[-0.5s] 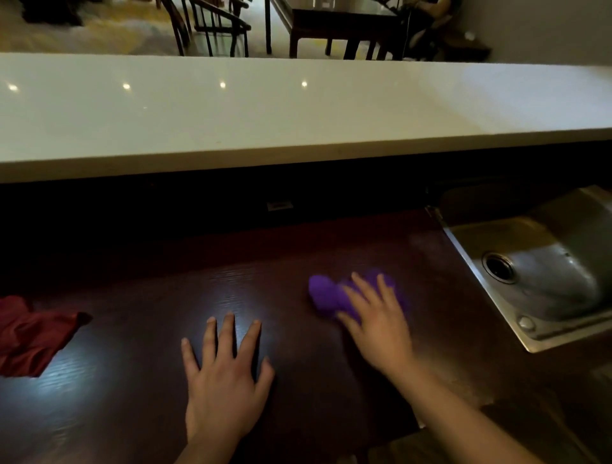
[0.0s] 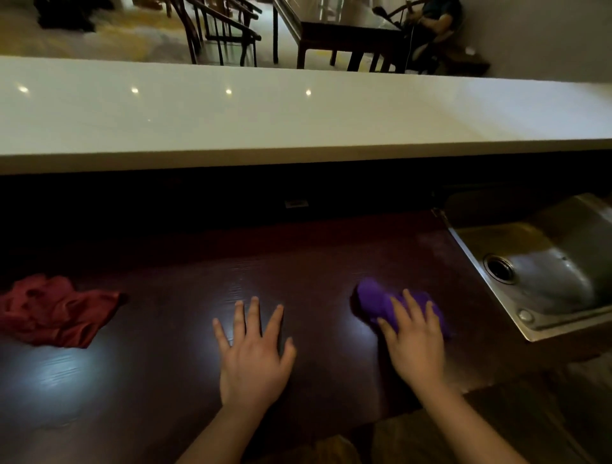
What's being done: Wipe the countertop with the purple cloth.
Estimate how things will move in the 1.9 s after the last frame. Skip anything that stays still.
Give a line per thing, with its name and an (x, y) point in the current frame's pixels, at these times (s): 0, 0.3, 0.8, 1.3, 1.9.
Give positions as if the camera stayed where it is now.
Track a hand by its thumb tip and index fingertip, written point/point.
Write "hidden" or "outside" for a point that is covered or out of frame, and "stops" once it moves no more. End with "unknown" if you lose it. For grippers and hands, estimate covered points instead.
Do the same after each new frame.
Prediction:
purple cloth: (400, 307) (315, 280) (187, 363) (93, 418) outside
left hand: (289, 341)/(277, 308) (225, 370)/(226, 331) (66, 417)/(82, 385) outside outside
right hand: (379, 324)/(391, 302) (300, 297)/(306, 271) (176, 400)/(171, 358) outside/(63, 422) outside

